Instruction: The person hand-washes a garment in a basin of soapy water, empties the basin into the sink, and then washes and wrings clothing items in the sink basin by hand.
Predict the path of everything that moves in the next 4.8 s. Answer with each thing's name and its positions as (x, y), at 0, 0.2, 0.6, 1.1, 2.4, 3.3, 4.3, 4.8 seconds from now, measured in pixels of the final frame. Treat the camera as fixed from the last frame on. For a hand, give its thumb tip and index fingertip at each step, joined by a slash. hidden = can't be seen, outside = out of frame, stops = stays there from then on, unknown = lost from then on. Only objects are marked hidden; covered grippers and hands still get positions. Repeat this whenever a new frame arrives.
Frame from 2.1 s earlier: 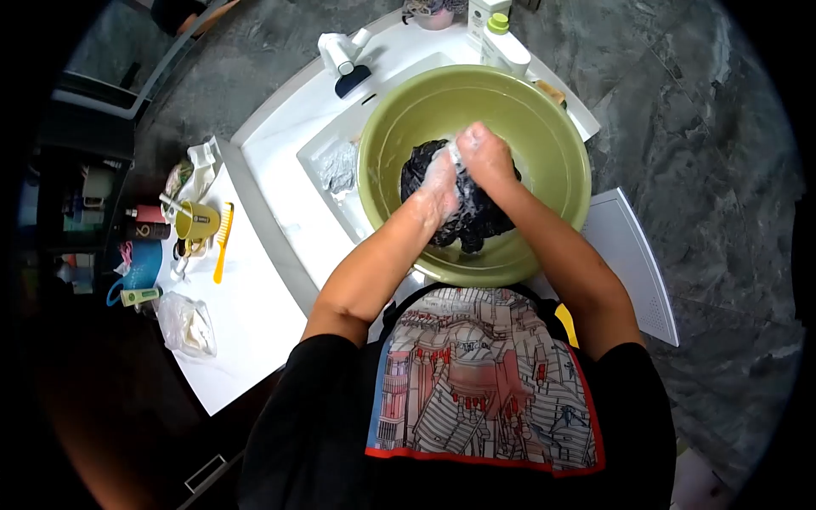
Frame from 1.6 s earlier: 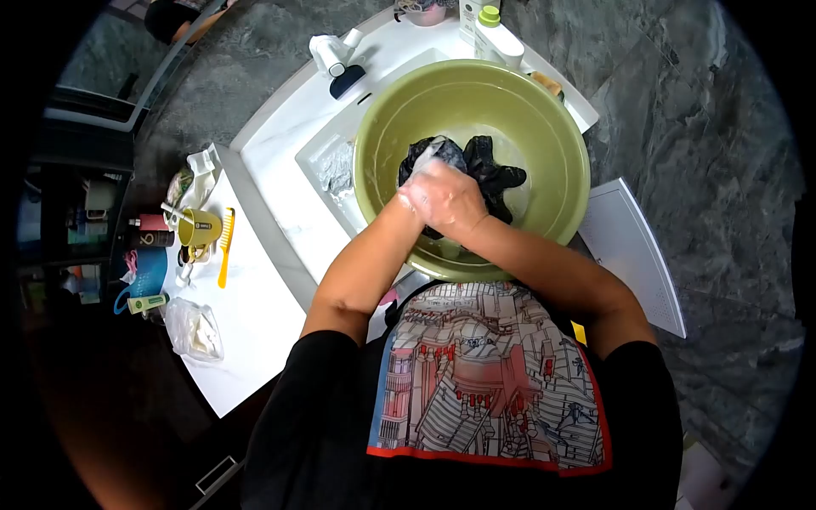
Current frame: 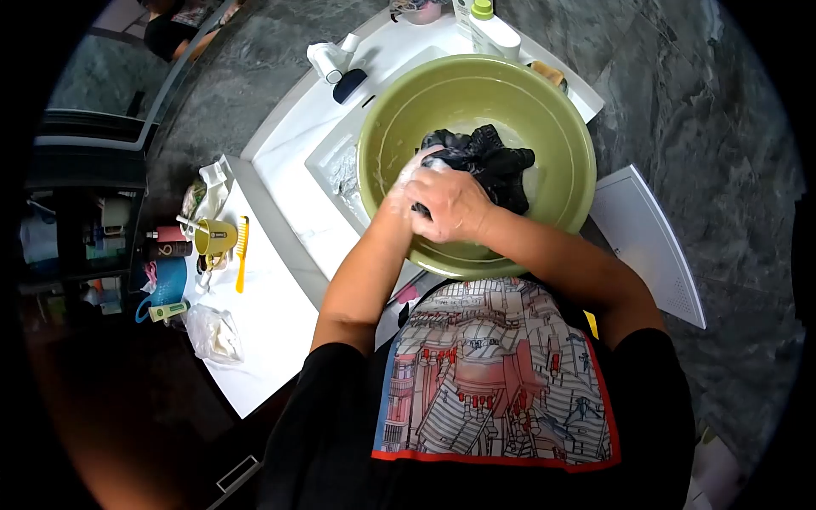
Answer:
black patterned garment: (482, 166) (479, 190) (474, 190) (453, 180) (449, 184) (428, 183) (456, 188) (459, 183)
left hand: (421, 146)/(444, 131) (448, 134)/(471, 137) (437, 137)/(462, 137) (393, 147)/(413, 138) (393, 169)/(391, 154) (373, 162)/(372, 140) (420, 129)/(438, 129) (442, 131)/(464, 134)
right hand: (415, 208)/(416, 198) (437, 135)/(448, 140) (441, 137)/(446, 139) (472, 137)/(469, 124) (510, 139)/(510, 118) (466, 194)/(468, 163) (431, 157)/(426, 141) (418, 172)/(426, 169)

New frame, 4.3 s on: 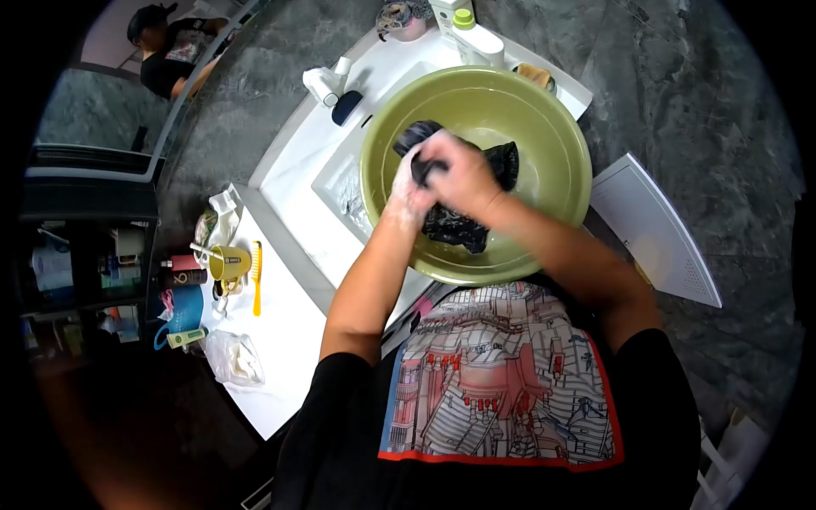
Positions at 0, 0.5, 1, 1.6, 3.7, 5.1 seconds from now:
black patterned garment: (456, 194) (459, 190) (465, 197) (460, 186) (470, 182) (463, 159)
left hand: (416, 142)/(434, 139) (437, 141)/(459, 142) (446, 142)/(469, 146) (414, 151)/(440, 148) (426, 151)/(443, 155) (400, 141)/(426, 133)
right hand: (428, 166)/(422, 151) (418, 182)/(426, 179) (449, 126)/(452, 124) (464, 133)/(464, 123) (422, 143)/(428, 142) (505, 112)/(485, 94)

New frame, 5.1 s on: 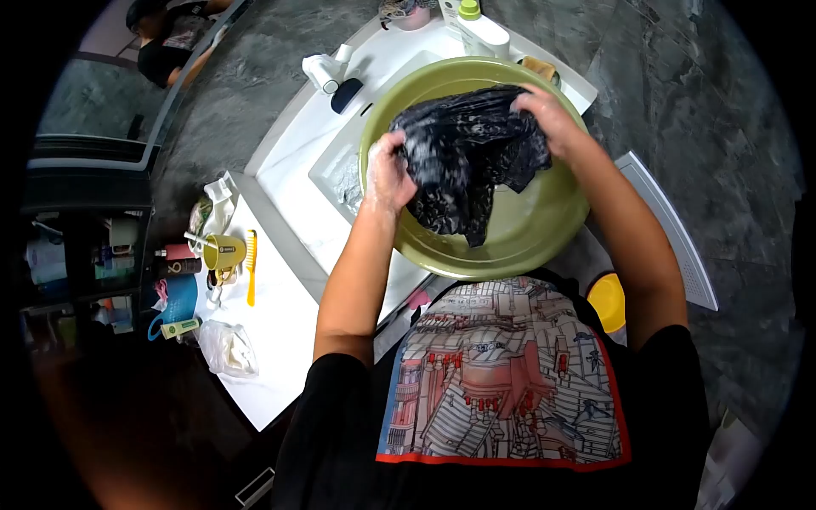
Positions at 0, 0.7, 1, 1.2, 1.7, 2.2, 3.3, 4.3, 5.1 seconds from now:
black patterned garment: (465, 150) (466, 190) (442, 162) (450, 153) (449, 160) (439, 155) (468, 176) (464, 168) (426, 170)
left hand: (401, 130)/(428, 123) (450, 152)/(466, 148) (396, 135)/(408, 128) (401, 137)/(390, 115) (440, 116)/(438, 104) (371, 115)/(416, 114) (460, 162)/(432, 135) (416, 142)/(427, 138) (401, 129)/(378, 115)
right hand: (510, 104)/(491, 85) (440, 144)/(445, 143) (490, 144)/(483, 118) (523, 128)/(511, 120) (487, 95)/(474, 95) (482, 117)/(475, 93) (462, 104)/(460, 116) (408, 190)/(413, 178) (471, 150)/(476, 108)

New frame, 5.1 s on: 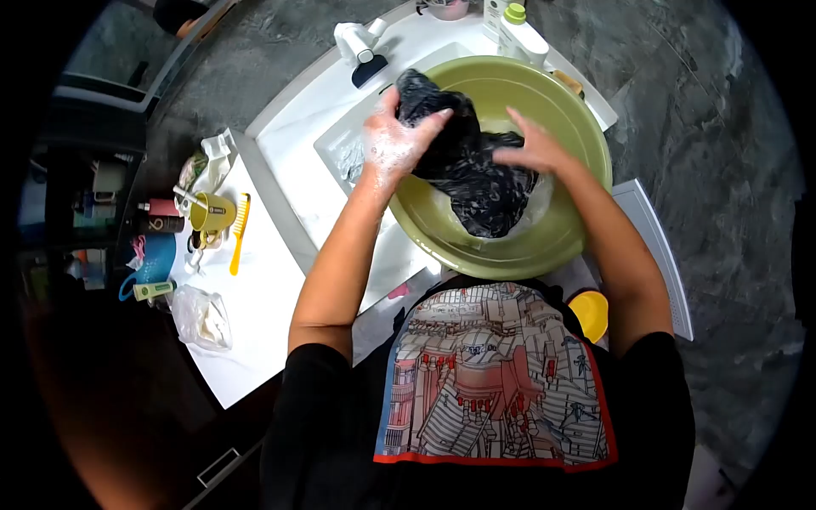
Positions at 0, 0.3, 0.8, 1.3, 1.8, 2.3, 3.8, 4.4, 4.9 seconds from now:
black patterned garment: (465, 159) (436, 138) (454, 143) (414, 164) (389, 141) (434, 154) (336, 151) (311, 172) (288, 194)
green plastic basin: (495, 167) (495, 167) (495, 167) (495, 167) (495, 167) (495, 167) (488, 170) (404, 164) (260, 291)
left hand: (450, 112)/(425, 93) (478, 78)/(427, 45) (443, 108)/(433, 100) (481, 115)/(506, 113) (490, 135)/(518, 133) (529, 174)/(537, 155) (372, 146)/(373, 150) (410, 196)/(403, 181) (409, 217)/(396, 200)
right hand: (498, 149)/(508, 109) (458, 203)/(460, 141) (524, 84)/(513, 75) (534, 124)/(507, 97) (515, 98)/(502, 92) (511, 92)/(499, 95) (589, 197)/(585, 196) (532, 175)/(521, 170) (286, 243)/(291, 244)

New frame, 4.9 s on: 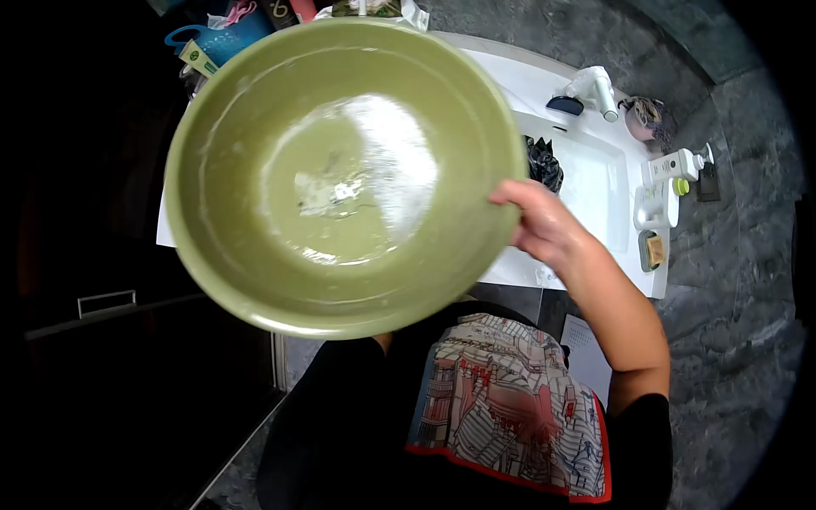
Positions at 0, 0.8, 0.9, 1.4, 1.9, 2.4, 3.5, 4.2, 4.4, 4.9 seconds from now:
black patterned garment: (541, 163) (574, 155) (563, 154) (517, 178) (528, 172) (509, 184) stops
green plastic basin: (347, 178) (300, 171) stops
beige garment: (556, 215) (556, 215) (556, 215) (556, 215) (556, 215) (556, 215) (556, 215) (598, 176) (624, 172) (629, 183)
left hand: (505, 239)/(506, 216) (563, 200)/(570, 181) (570, 194)/(573, 178) (521, 185)/(529, 165) (553, 160)/(552, 154) (578, 162)/(580, 162) (564, 153)/(566, 154) (530, 173)/(534, 168) (523, 178)/(522, 173) (591, 176)/(587, 165)
right hand: (493, 192)/(476, 190) (559, 197)/(563, 186) (551, 206)/(557, 185) (543, 204)/(540, 190) (578, 170)/(573, 172) (583, 156)/(576, 162) (585, 161)/(583, 159) (611, 182)/(612, 176) (634, 173)/(636, 168) (658, 170)/(656, 168)

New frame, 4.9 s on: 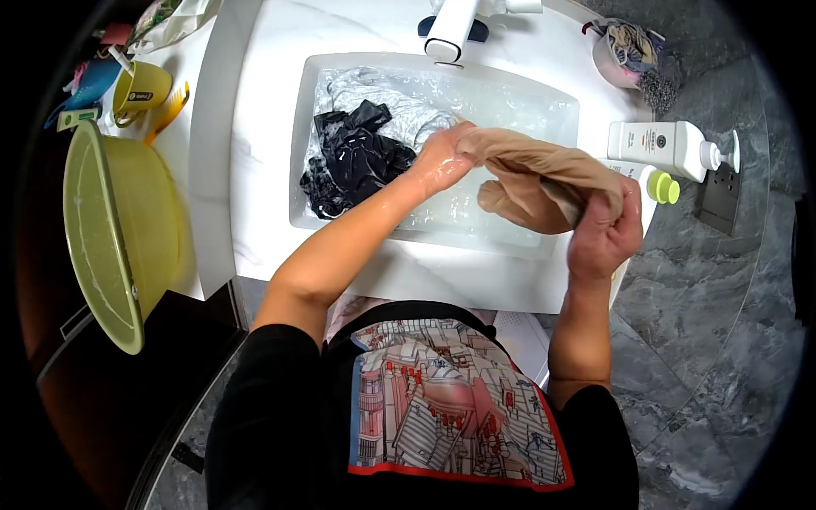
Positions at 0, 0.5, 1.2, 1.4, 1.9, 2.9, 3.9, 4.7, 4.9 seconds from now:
beige garment: (538, 178) (505, 173) (490, 152) (467, 141) (468, 167) (467, 171) (462, 158) (445, 169) (465, 181)
left hand: (483, 150)/(481, 131) (517, 199)/(509, 174) (454, 124)/(454, 129) (452, 92)/(481, 114) (463, 123)/(479, 134) (453, 125)/(465, 137) (427, 140)/(422, 135) (394, 123)/(408, 129) (411, 162)/(392, 131)
right hand: (592, 180)/(591, 171) (503, 176)/(510, 149) (493, 152)/(502, 142) (450, 159)/(457, 143) (481, 126)/(484, 133) (421, 162)/(429, 162) (496, 150)/(496, 144) (493, 135)/(495, 133) (529, 128)/(517, 135)

